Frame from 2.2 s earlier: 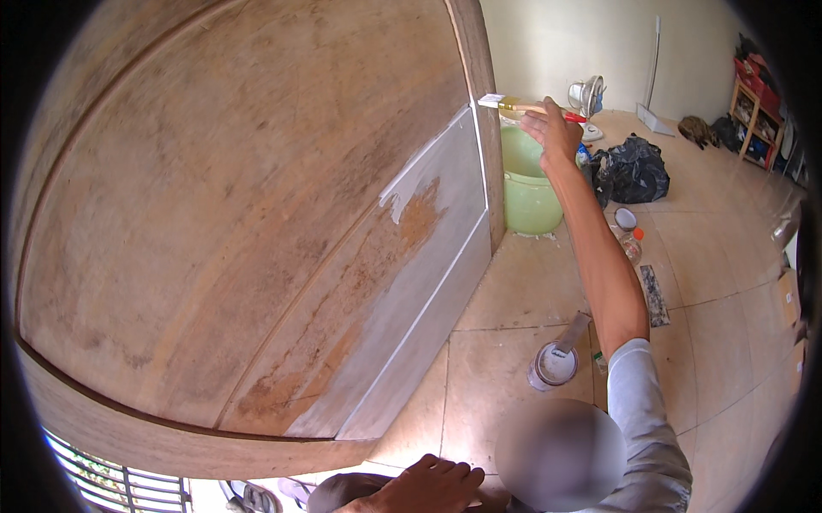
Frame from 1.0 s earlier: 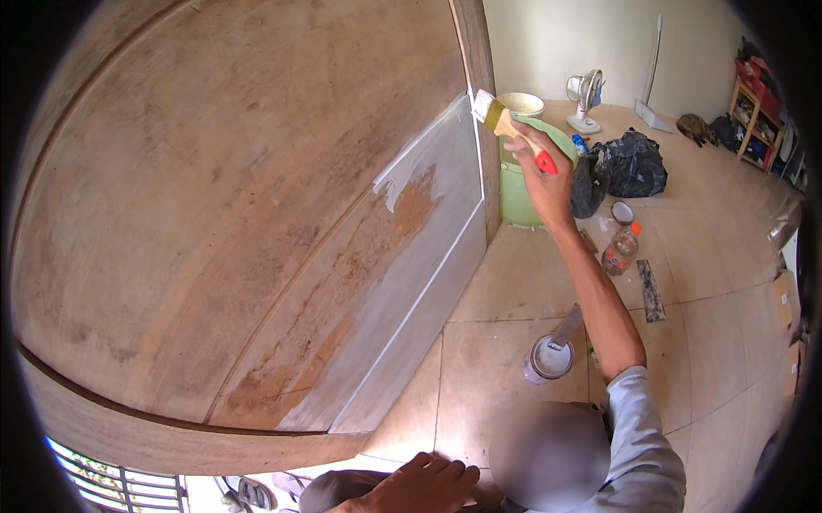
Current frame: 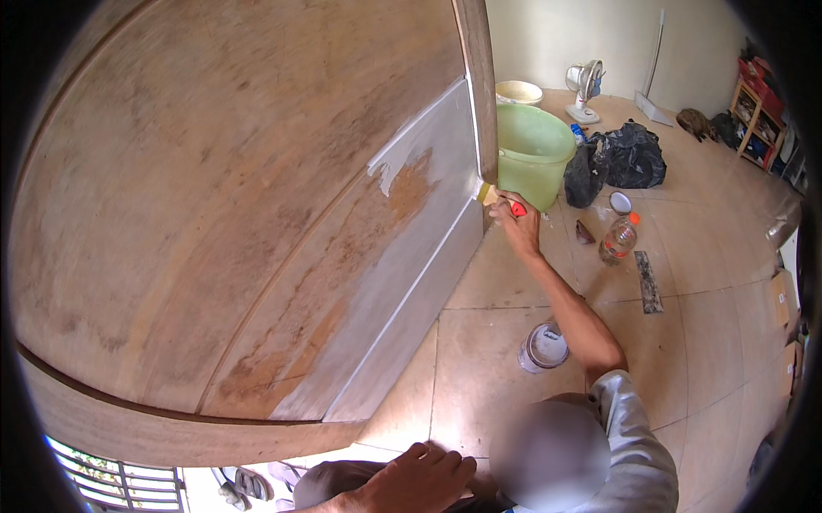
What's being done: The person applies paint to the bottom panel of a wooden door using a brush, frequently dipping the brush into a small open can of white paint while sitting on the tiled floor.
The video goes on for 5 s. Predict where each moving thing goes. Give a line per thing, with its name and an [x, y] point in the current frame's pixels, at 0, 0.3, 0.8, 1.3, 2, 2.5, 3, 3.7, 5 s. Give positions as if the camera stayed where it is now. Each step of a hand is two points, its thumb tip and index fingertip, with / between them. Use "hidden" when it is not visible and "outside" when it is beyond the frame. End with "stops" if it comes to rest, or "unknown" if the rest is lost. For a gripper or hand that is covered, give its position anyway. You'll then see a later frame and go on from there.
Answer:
wooden paintbrush with red tip: [498, 199] [514, 185] [462, 177] [482, 157] [399, 253] [457, 168] [378, 255] [383, 285] [464, 182]
left hand: [466, 500]/[462, 469] [458, 488]/[463, 480] [455, 482]/[472, 482] [453, 482]/[473, 481] [466, 488]/[460, 480] [474, 494]/[469, 467] [472, 503]/[459, 478] [459, 504]/[456, 479] [554, 478]/[555, 471]
right hand: [501, 203]/[499, 193] [522, 181]/[516, 175] [474, 184]/[463, 162] [488, 162]/[485, 144] [411, 271]/[397, 236] [477, 171]/[468, 163] [402, 240]/[393, 237] [408, 288]/[391, 267] [496, 163]/[483, 162]

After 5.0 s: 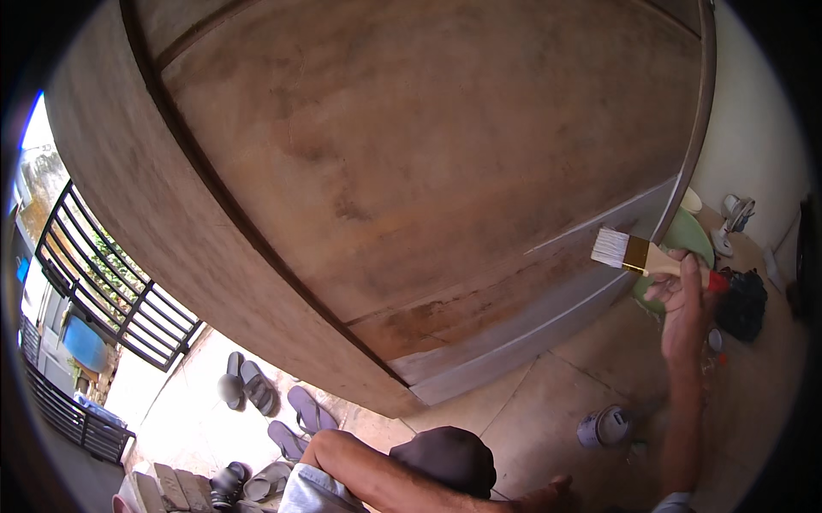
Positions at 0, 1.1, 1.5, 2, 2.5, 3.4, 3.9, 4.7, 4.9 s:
wooden paintbrush with red tip: [660, 262] [634, 259] [502, 336] [592, 294] [383, 389] [410, 384] [441, 362] [624, 265] [472, 372]
left hand: outside [511, 500]/[519, 493] [518, 506]/[525, 494] outside/[509, 505] outside outside/[506, 511] outside/[515, 507] outside/[513, 500] outside/[510, 497]
right hand: [689, 261]/[677, 254] [635, 261]/[639, 248] [474, 338]/[504, 320] [559, 297]/[591, 283] [365, 390]/[378, 372] [385, 382]/[413, 357] [408, 355]/[438, 336] [606, 272]/[618, 252] [473, 375]/[485, 339]

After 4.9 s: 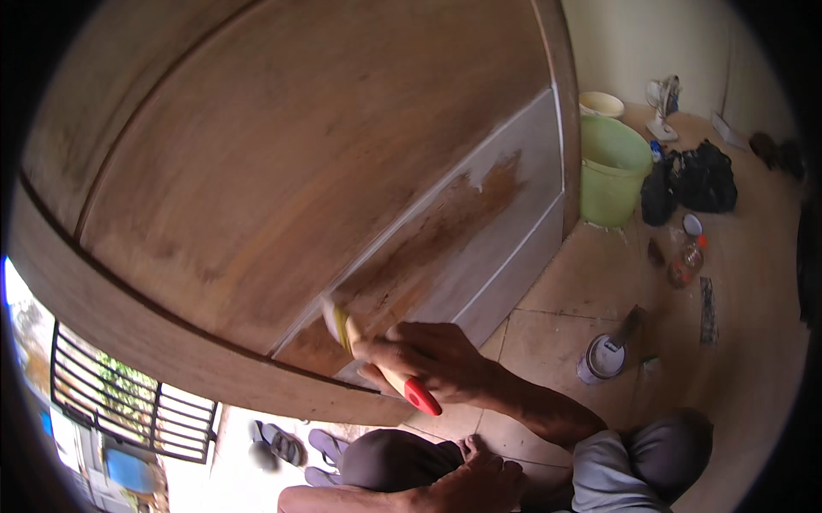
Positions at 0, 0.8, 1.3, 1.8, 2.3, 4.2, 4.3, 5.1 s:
wooden paintbrush with red tip: [376, 359] [450, 291] [585, 133] [592, 159] [589, 169] [576, 201] [575, 202] [639, 350]
left hand: [498, 493]/[500, 467] [502, 488]/[504, 465] [506, 488]/[512, 467] [504, 486]/[511, 466] [500, 483]/[509, 466] [500, 490]/[519, 477] [500, 491]/[519, 477] [471, 494]/[491, 467]
right hand: [381, 362]/[376, 327] [454, 297]/[452, 280] [577, 144]/[577, 130] [599, 163]/[596, 154] [597, 168]/[591, 158] [603, 194]/[589, 192] [602, 195]/[587, 193] [644, 359]/[641, 347]

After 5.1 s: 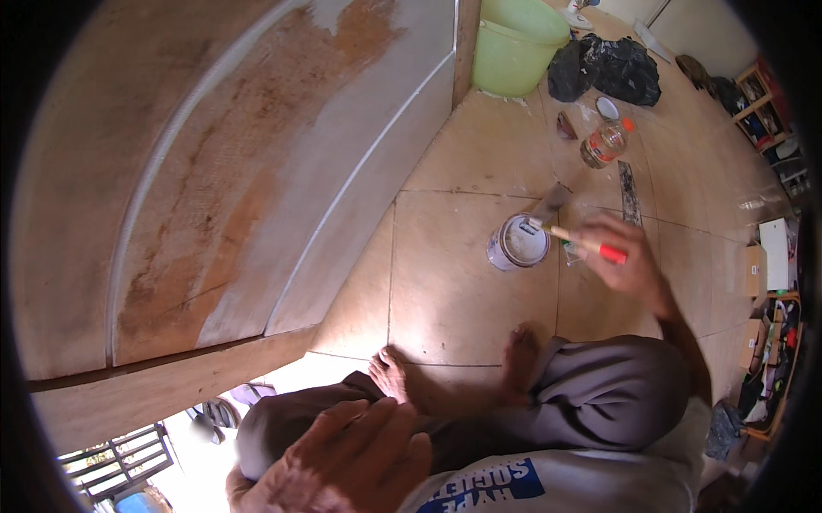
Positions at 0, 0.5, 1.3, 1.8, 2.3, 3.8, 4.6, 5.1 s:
wooden paintbrush with red tip: [575, 240] [556, 295] [549, 238] [552, 239] [577, 242] [576, 219] [407, 37] [266, 216]
left hand: [410, 463]/[422, 425] [405, 447]/[406, 402] [410, 445]/[411, 395] [410, 439]/[407, 390] [405, 440]/[408, 388] [405, 417]/[406, 390] [391, 417]/[390, 390] [401, 436]/[397, 394]
right hand: [584, 251]/[579, 237] [565, 312]/[559, 302] [548, 237]/[552, 234] [550, 236]/[554, 233] [579, 242]/[580, 237] [606, 229]/[595, 219] [432, 40]/[424, 26] [267, 257]/[256, 223]

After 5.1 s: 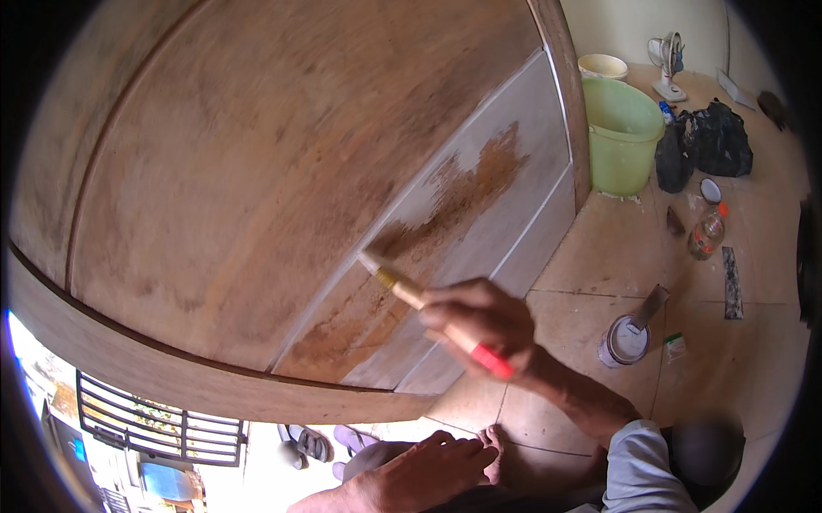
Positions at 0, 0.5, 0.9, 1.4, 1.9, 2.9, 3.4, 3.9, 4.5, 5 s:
wooden paintbrush with red tip: [430, 308] [451, 264] [550, 148] [504, 207] [480, 260] [590, 122] [561, 139] [524, 235] [519, 246] [535, 215]
left hand: [480, 484]/[490, 452] [470, 486]/[479, 458] [467, 491]/[477, 464] [503, 500]/[517, 478] [495, 483]/[511, 463] [495, 479]/[511, 457] [501, 476]/[514, 458] [496, 482]/[511, 457] [502, 478]/[511, 457] [500, 474]/[509, 460]
right hand: [425, 333]/[426, 312] [443, 282]/[442, 264] [556, 155]/[552, 146] [513, 215]/[506, 201] [474, 274]/[476, 262] [598, 118]/[593, 116] [575, 138]/[567, 131] [528, 243]/[529, 230] [518, 257]/[520, 248] [536, 227]/[536, 215]

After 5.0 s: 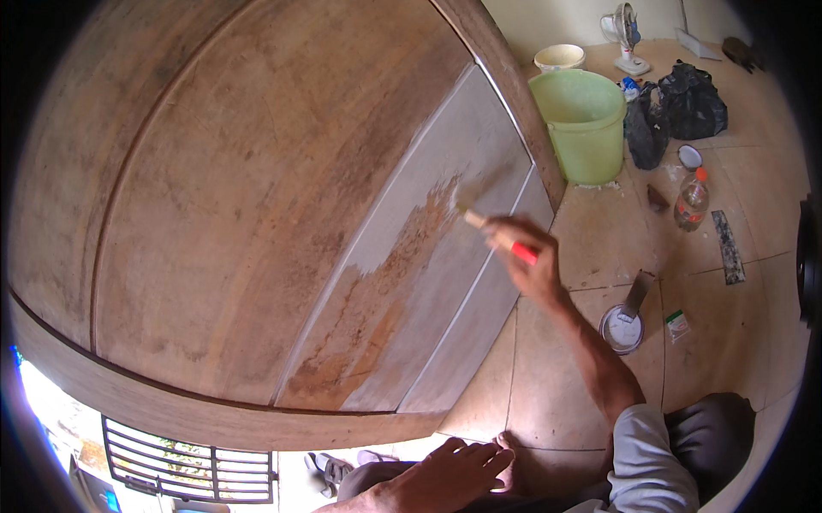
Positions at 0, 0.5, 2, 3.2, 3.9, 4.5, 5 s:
wooden paintbrush with red tip: [493, 230] [530, 160] [442, 279] [486, 199] [461, 230] [493, 165] [549, 92]
left hand: [492, 479]/[500, 465] [490, 476]/[499, 471] [501, 485]/[508, 462] [496, 485]/[506, 455] [490, 485]/[501, 464] [490, 483]/[501, 464] [429, 481]/[430, 460]
right hand: [497, 241]/[493, 230] [534, 173]/[532, 159] [441, 287]/[438, 271] [492, 217]/[486, 199] [466, 247]/[460, 227] [496, 178]/[489, 162] [550, 102]/[545, 91]

